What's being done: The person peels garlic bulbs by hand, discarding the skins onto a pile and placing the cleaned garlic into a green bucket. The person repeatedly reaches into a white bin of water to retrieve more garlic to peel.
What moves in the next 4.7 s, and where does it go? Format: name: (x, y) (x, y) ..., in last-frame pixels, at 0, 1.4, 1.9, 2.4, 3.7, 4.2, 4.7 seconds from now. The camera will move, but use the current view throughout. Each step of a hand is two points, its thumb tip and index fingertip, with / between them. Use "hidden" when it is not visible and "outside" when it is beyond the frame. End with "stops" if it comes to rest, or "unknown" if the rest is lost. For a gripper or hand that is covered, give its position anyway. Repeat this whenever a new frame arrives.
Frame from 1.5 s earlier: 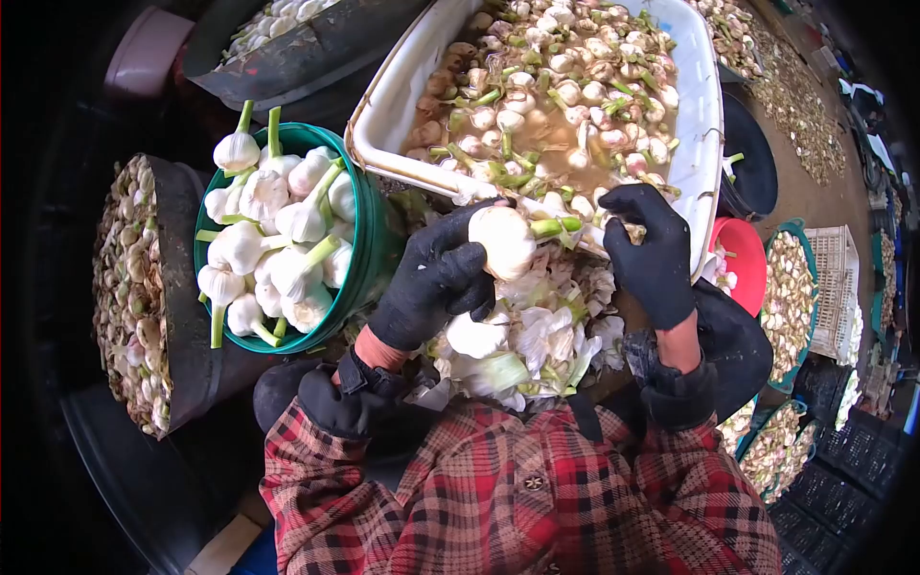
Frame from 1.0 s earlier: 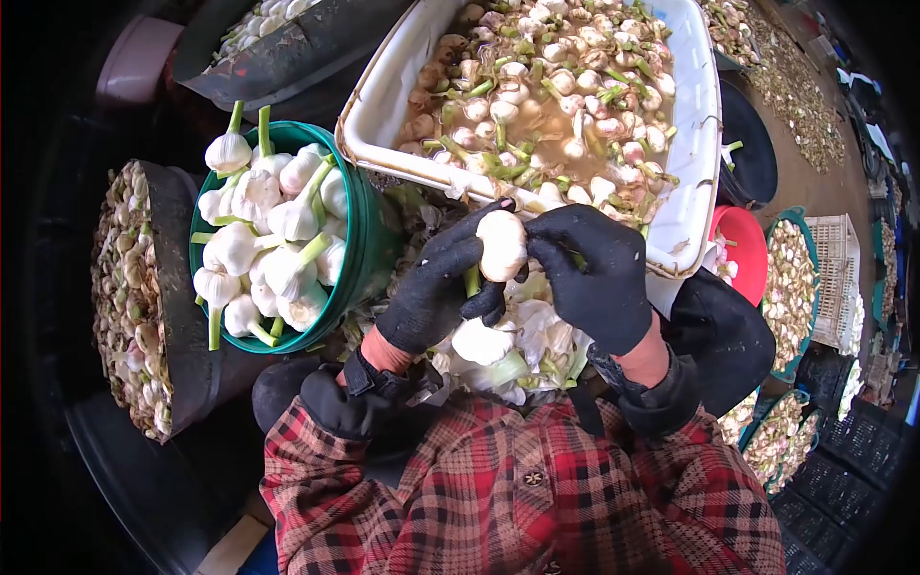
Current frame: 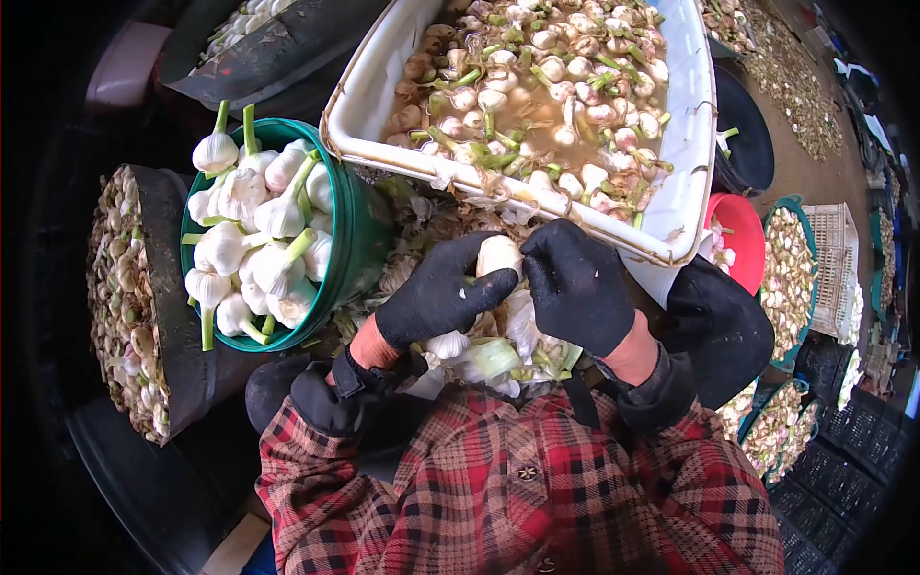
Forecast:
white garlic bulb with long green stem: (499, 260) (488, 336) hidden hidden hidden hidden hidden
white garlic bulb with short green stem: hidden hidden hidden hidden (460, 212) (468, 221) (481, 255)
left hand: (512, 280)/(514, 256) (496, 359)/(520, 310) unknown
right hand: (533, 261)/(535, 251) (586, 241)/(591, 239) (531, 341)/(521, 313) (481, 131)/(504, 119) (492, 218)/(503, 216) (551, 210)/(544, 188) (514, 239)/(515, 232)

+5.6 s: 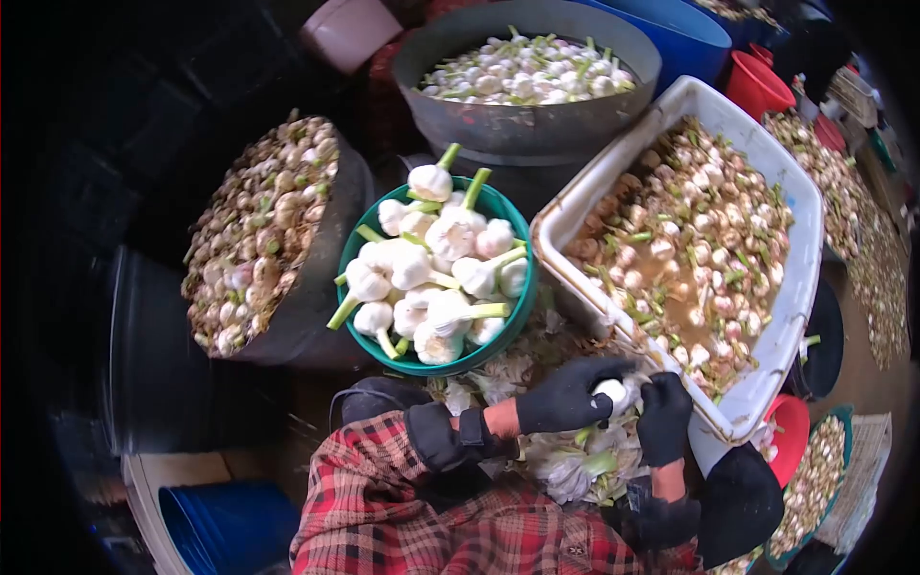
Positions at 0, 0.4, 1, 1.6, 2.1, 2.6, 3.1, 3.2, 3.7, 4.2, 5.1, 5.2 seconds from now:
white garlic bulb with short green stem: (611, 397) (564, 88) hidden hidden hidden hidden hidden hidden hidden hidden hidden hidden
left hand: (619, 399)/(630, 368) (467, 46)/(519, 50) (269, 287)/(252, 268) (309, 279)/(305, 258) (306, 289)/(308, 268) (309, 293)/(311, 283) (310, 290)/(313, 278) (309, 285)/(312, 272) (311, 294)/(312, 280) (308, 324)/(316, 304) (311, 298)/(311, 282) (312, 291)/(314, 272)
right hand: (648, 387)/(649, 382) (644, 419)/(651, 416) (617, 495)/(616, 478) (530, 112)/(523, 98) (500, 91)/(504, 91) (507, 94)/(515, 100) (503, 94)/(510, 98) (502, 92)/(505, 94) (493, 207)/(498, 214) (482, 237)/(483, 239) (503, 217)/(508, 215) (508, 199)/(516, 196)

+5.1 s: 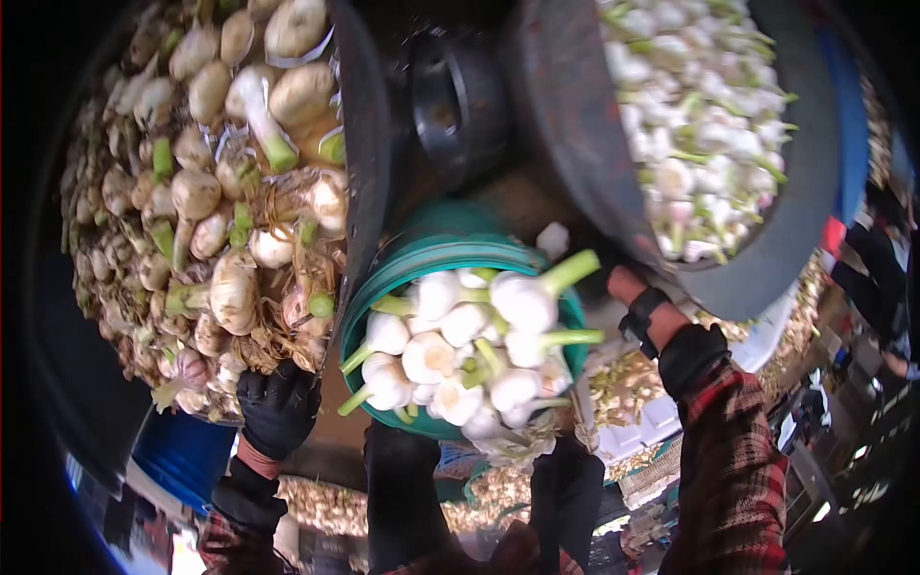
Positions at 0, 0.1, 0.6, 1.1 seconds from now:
white garlic bulb with long green stem: (553, 240) (581, 269) (903, 269) hidden
right hand: (555, 258)/(558, 237) (584, 287)/(589, 263) (881, 383)/(867, 363) (660, 93)/(673, 72)

